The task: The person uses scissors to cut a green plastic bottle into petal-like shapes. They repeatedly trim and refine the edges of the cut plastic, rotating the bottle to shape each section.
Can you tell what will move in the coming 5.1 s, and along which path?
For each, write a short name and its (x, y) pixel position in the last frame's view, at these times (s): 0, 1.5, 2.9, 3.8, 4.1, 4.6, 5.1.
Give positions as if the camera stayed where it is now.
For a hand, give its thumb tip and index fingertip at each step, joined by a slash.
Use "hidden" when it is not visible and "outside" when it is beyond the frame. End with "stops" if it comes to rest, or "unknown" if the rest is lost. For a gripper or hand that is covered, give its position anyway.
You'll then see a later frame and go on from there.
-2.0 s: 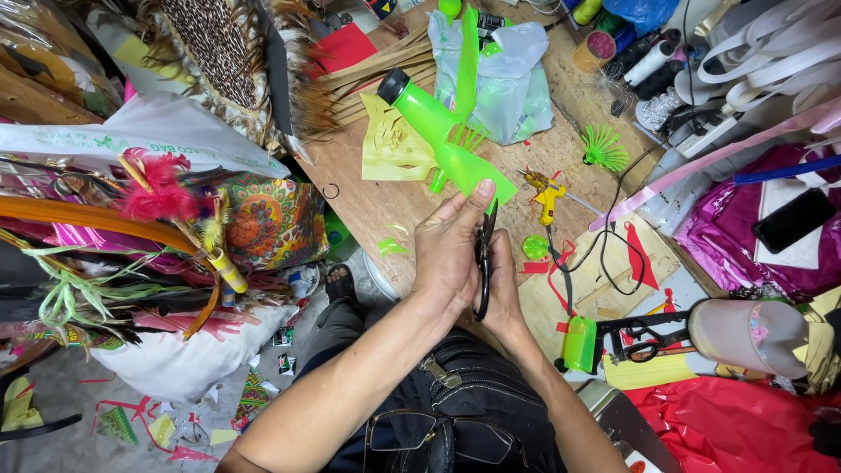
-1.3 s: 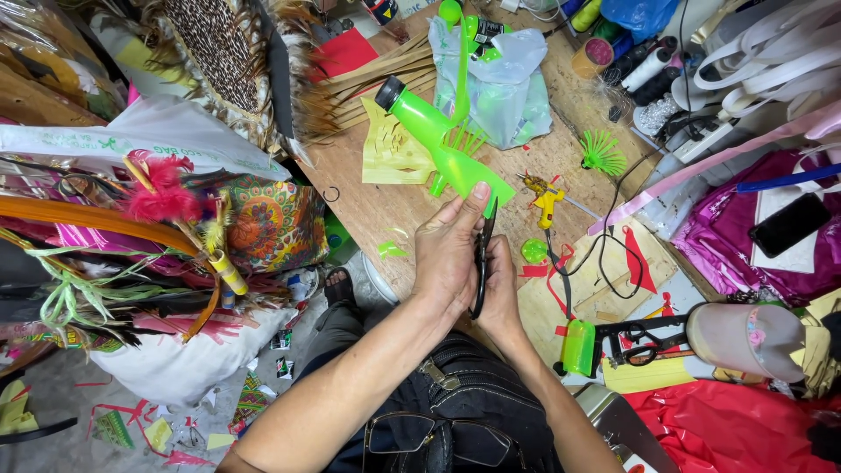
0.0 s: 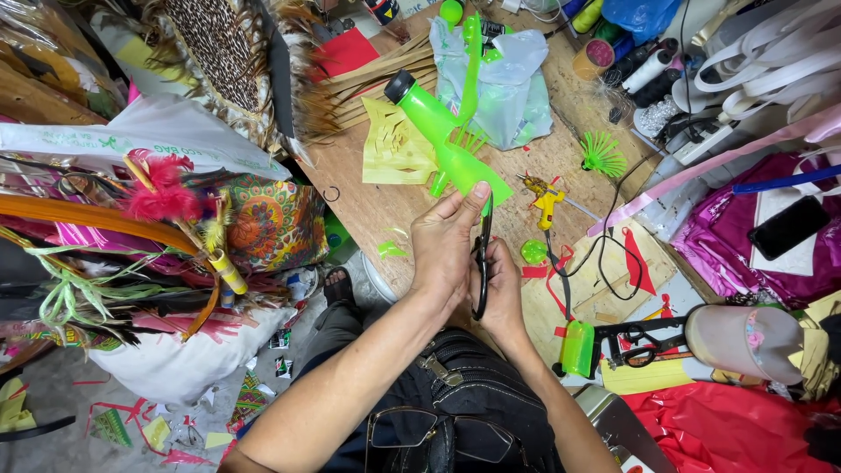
cut green plastic bottle with black cap: (448, 139) (463, 147) (458, 158) (457, 163) (462, 169) (457, 185) (451, 193)
black metal scissors: (482, 256) (487, 263) (484, 264) (481, 264) (484, 265) (481, 270) (474, 276)
left hand: (487, 184)/(480, 183) (488, 204)/(485, 207) (486, 202)/(481, 201) (477, 204)/(473, 205) (477, 219)/(473, 219) (474, 234)/(470, 234) (465, 238)/(461, 240)
right hand: (474, 258)/(481, 264) (466, 262)/(472, 269) (464, 268)/(470, 273) (464, 270)/(471, 280) (463, 268)/(469, 277) (463, 273)/(471, 278) (457, 281)/(467, 293)

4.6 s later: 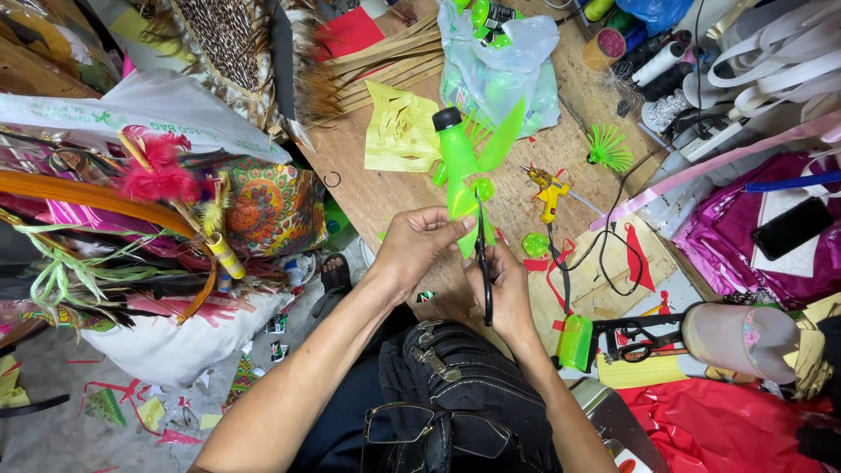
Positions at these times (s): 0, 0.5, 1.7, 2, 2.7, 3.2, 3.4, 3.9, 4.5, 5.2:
cut green plastic bottle with black cap: (463, 172) (456, 180) (440, 178) (455, 180) (463, 198) (460, 202) (461, 202) (463, 206) (451, 221) (456, 194)
black metal scissors: (484, 260) (476, 266) (500, 249) (485, 260) (484, 270) (481, 273) (482, 273) (486, 278) (479, 288) (489, 297)
left hand: (479, 222)/(474, 223) (469, 227)/(465, 229) (455, 209)/(457, 205) (451, 213)/(444, 199) (449, 229)/(449, 217) (450, 238)/(451, 227) (450, 234)/(453, 219) (454, 240)/(458, 228) (461, 174)/(472, 192) (427, 131)/(462, 123)
right hand: (465, 262)/(473, 267) (459, 271)/(468, 282) (481, 254)/(494, 249) (475, 277)/(483, 265) (476, 283)/(478, 286) (475, 285)/(478, 292) (476, 286)/(478, 294) (480, 288)/(482, 300) (477, 300)/(480, 309) (480, 317)/(475, 305)

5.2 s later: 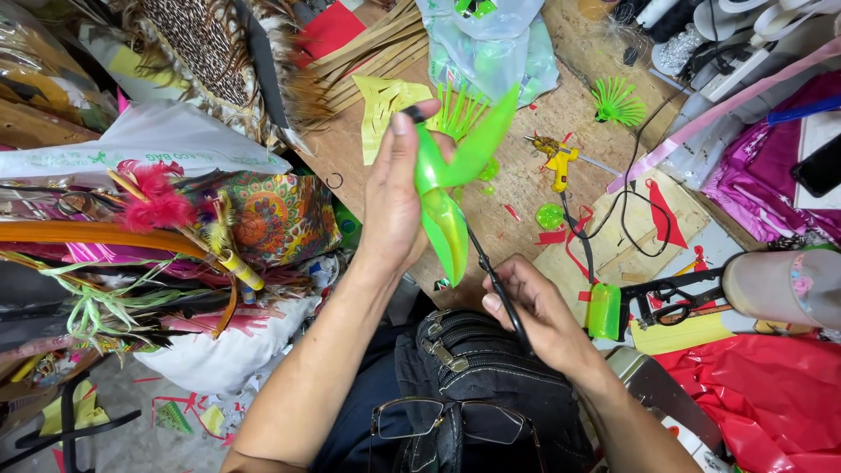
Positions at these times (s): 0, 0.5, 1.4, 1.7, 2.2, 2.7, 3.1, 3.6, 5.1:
black metal scissors: (494, 280) (496, 279) (493, 278) (493, 278) (493, 282) (491, 285) (489, 285) (491, 287) (493, 306)
left hand: (397, 122)/(437, 107) (361, 142)/(395, 111) (387, 121)/(413, 101) (396, 124)/(421, 99) (405, 126)/(438, 106) (417, 117)/(458, 123) (419, 117)/(464, 131) (439, 126)/(482, 146) (411, 148)/(460, 141)
right hand: (486, 302)/(482, 289) (490, 300)/(486, 288) (490, 302)/(484, 296) (492, 301)/(488, 297) (491, 306)/(488, 303) (487, 303)/(487, 303) (487, 307)/(489, 306) stops

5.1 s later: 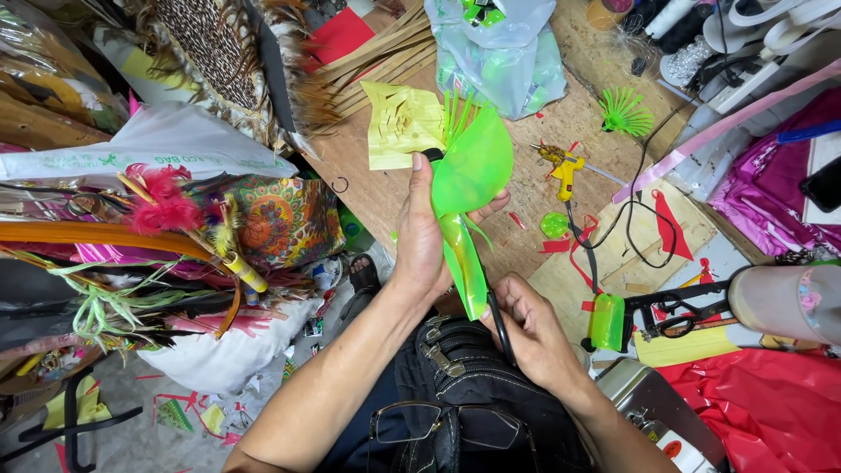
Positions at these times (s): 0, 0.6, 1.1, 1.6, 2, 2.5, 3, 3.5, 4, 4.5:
cut green plastic bottle with black cap: (460, 197) (465, 209) (418, 165) (450, 168) (447, 167) (435, 147) (461, 166) (470, 172) stops
black metal scissors: (497, 315) (499, 314) (505, 317) (500, 288) (493, 288) (547, 265) (496, 278) stops
left hand: (417, 157)/(467, 150) (431, 162)/(467, 154) (394, 139)/(409, 95) (393, 114)/(448, 69) (403, 113)/(455, 64) (403, 77)/(417, 85) (434, 94)/(465, 90) (440, 106)/(467, 88) (448, 111)/(459, 91) (450, 110)/(455, 89)
right hand: (481, 308)/(498, 318) (482, 309)/(494, 315) (507, 343)/(505, 336) (503, 311)/(487, 308) (494, 311)/(483, 302) (526, 297)/(528, 281) (499, 304)/(474, 288) (500, 300)/(477, 288) (496, 299)/(479, 288) (497, 293)/(482, 286)

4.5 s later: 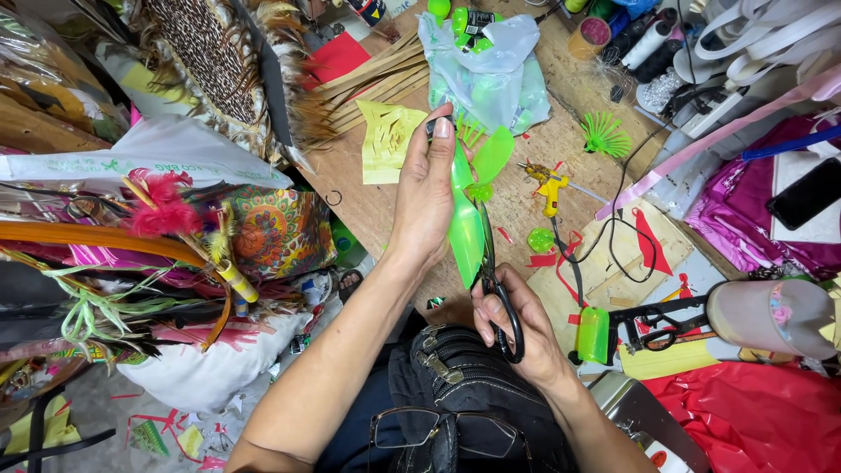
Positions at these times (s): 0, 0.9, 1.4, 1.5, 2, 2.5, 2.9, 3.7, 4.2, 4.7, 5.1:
cut green plastic bottle with black cap: (464, 188) (461, 189) (461, 195) (460, 195) (459, 199) (467, 207) (473, 212) (456, 187) (466, 242) (449, 252) (450, 268)
black metal scissors: (493, 284) (488, 282) (488, 285) (488, 285) (484, 286) (490, 290) (497, 296) (529, 293) (513, 295) (505, 320) (503, 327)
left hand: (444, 123)/(449, 106) (465, 122)/(467, 102) (472, 132)/(474, 112) (471, 132)/(473, 112) (474, 144)/(476, 128) (475, 155)/(477, 142) (462, 154)/(464, 143) (443, 129)/(476, 120) (504, 182)/(538, 189) (498, 212)/(525, 240) (497, 228)/(515, 215)
right hand: (487, 297)/(473, 291) (483, 302)/(477, 299) (486, 303)/(481, 301) (484, 300)/(478, 301) (478, 301)/(483, 307) (478, 296)/(488, 304) (482, 295)/(478, 297) (531, 320)/(524, 313) (524, 322)/(504, 315) (516, 342)/(498, 345) (508, 347)/(494, 345)

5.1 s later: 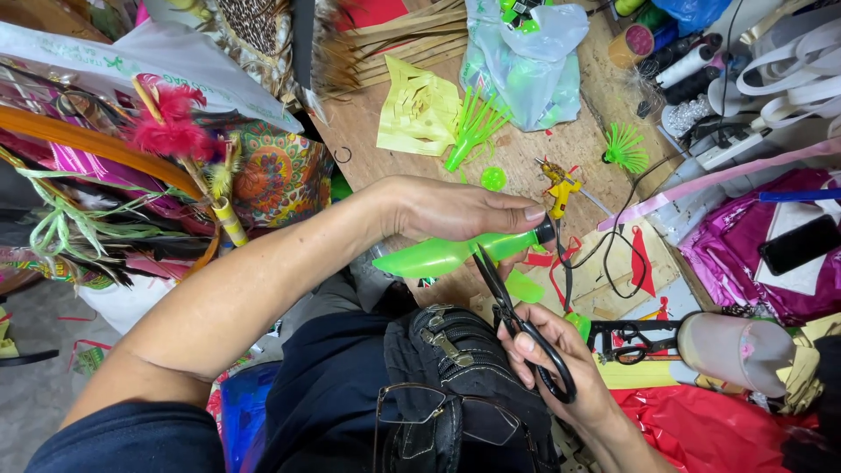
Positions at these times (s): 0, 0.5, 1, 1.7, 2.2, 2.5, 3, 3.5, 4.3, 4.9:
cut green plastic bottle with black cap: (473, 250) (468, 259) (469, 258) (476, 260) (471, 262) (470, 260) (470, 255) (479, 190) (473, 221) (334, 153)
black metal scissors: (514, 318) (507, 326) (506, 324) (508, 317) (504, 321) (502, 321) (504, 315) (575, 265) (476, 220) (450, 262)
left hand: (541, 217)/(546, 208) (539, 236)/(551, 241) (542, 236)/(556, 227) (543, 236)/(549, 212) (541, 244)/(550, 253) (541, 244)/(532, 256) (542, 230)/(550, 220) (492, 130)/(509, 125) (499, 176)/(493, 169) (286, 161)/(299, 112)
right hand: (518, 339)/(500, 334) (511, 345)/(504, 334) (505, 349)/(502, 341) (511, 335)/(501, 326) (505, 339)/(502, 325) (500, 336)/(493, 334) (498, 328)/(493, 327) (518, 281)/(537, 265) (491, 230)/(502, 224) (427, 294)/(451, 275)

